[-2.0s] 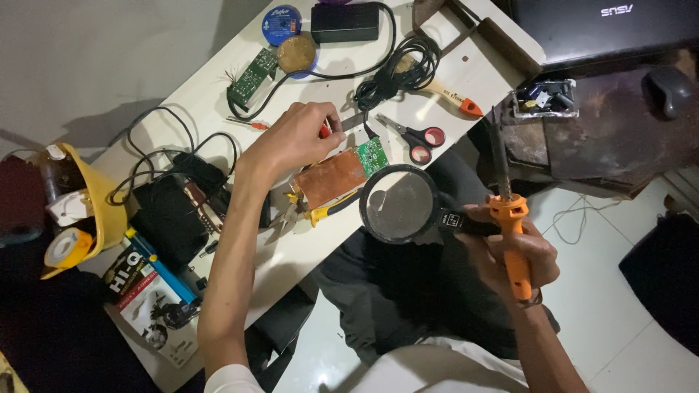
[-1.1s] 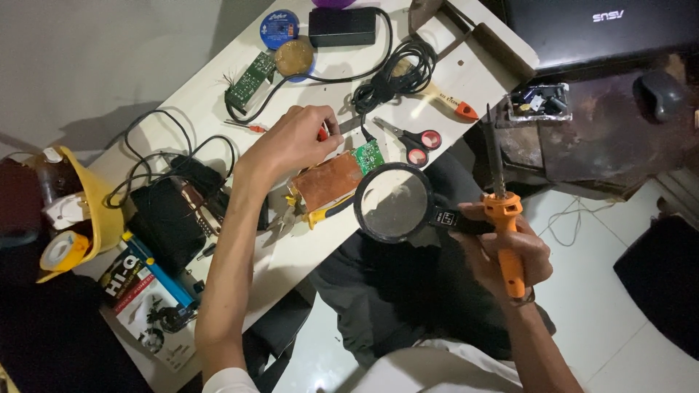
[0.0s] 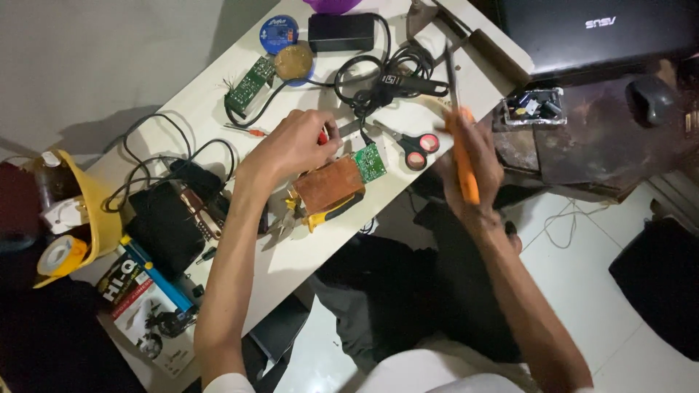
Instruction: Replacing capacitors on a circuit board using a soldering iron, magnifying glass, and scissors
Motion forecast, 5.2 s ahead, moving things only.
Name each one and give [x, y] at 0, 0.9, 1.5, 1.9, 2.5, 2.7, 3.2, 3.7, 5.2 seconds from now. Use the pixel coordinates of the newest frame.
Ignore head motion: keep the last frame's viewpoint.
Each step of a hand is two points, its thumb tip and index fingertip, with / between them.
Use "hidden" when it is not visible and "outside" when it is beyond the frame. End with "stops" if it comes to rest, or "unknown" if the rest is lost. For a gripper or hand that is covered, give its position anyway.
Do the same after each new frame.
orange soldering iron: [460, 122] [430, 220] [428, 219] [429, 220] [427, 217] [426, 217] [425, 217] [426, 217] [472, 110]
red solder wire spool: [322, 136] [324, 137] [324, 138] [325, 139] [325, 139] [328, 142] [328, 146] stops
left hand: [336, 146]/[331, 147] [339, 147]/[334, 148] [338, 147]/[334, 147] [338, 146]/[335, 147] [340, 148]/[336, 147] [343, 156]/[342, 140] [347, 164]/[344, 154] [344, 164]/[342, 153] [350, 170]/[347, 156]
right hand: [436, 154]/[457, 117] [432, 237]/[441, 219] [429, 237]/[437, 221] [429, 236]/[438, 220] [430, 236]/[437, 220] [427, 236]/[435, 220] [429, 236]/[434, 220] [428, 238]/[435, 219] [499, 114]/[497, 103]

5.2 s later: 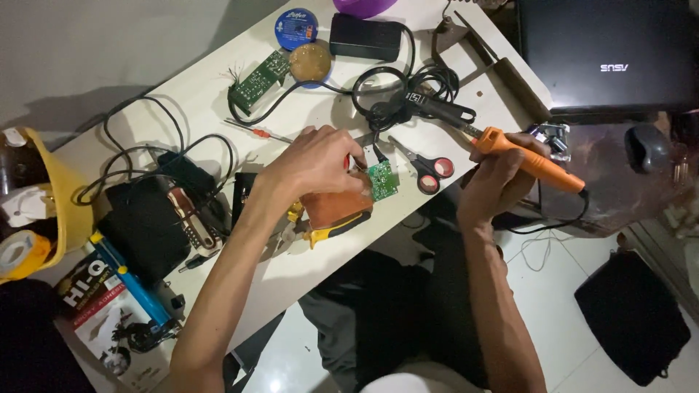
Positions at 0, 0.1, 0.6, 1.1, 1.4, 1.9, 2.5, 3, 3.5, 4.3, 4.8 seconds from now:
orange soldering iron: [495, 143] [492, 143] [484, 152] [481, 208] [424, 257] [380, 249] [370, 245] [371, 242] [476, 186] [481, 153] [492, 122]
red solder wire spool: [348, 162] [350, 162] [352, 163] [347, 160] [343, 159] [346, 160] [347, 160] [345, 158] [337, 146] [337, 160] [346, 144]
left hand: [365, 186]/[361, 170] [360, 184]/[359, 172] [357, 185]/[358, 173] [352, 183]/[353, 169] [350, 187]/[353, 171] [352, 190]/[353, 171] [357, 194]/[357, 171] [353, 193]/[360, 171] [364, 163]/[351, 154] [357, 164]/[361, 163] [361, 159]/[358, 155]
right hand: [523, 151]/[520, 140] [518, 152]/[518, 142] [508, 159]/[505, 147] [514, 200]/[490, 193] [442, 238]/[426, 233] [394, 231]/[385, 226] [380, 227]/[369, 228] [381, 225]/[371, 223] [458, 185]/[480, 174] [490, 163]/[500, 151] [527, 118]/[524, 106]

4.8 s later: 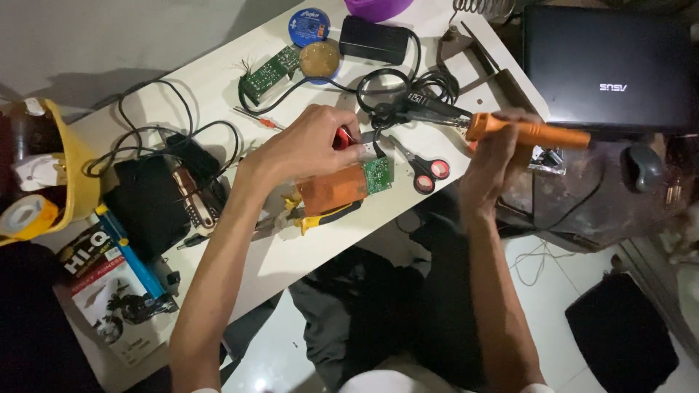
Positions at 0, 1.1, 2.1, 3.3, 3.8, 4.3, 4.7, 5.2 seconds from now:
orange soldering iron: [484, 127] [446, 106] [444, 104] [439, 105] stops
red solder wire spool: [343, 138] [354, 143] stops
left hand: [356, 152]/[354, 149] [364, 156]/[365, 152] [373, 157]/[366, 150] stops
right hand: [517, 125]/[515, 114] [457, 77]/[446, 91] [455, 78]/[444, 89] [451, 78]/[442, 84] stops

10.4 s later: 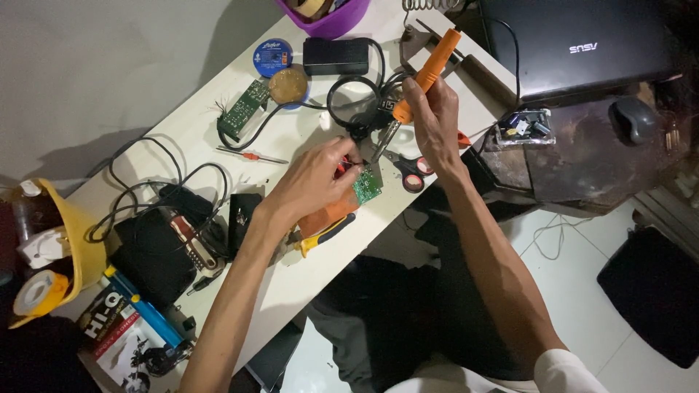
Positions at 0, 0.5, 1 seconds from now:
orange soldering iron: [405, 109] [405, 110] [421, 113]
right hand: [408, 82]/[404, 88] [408, 83]/[401, 88] [430, 95]/[427, 92]

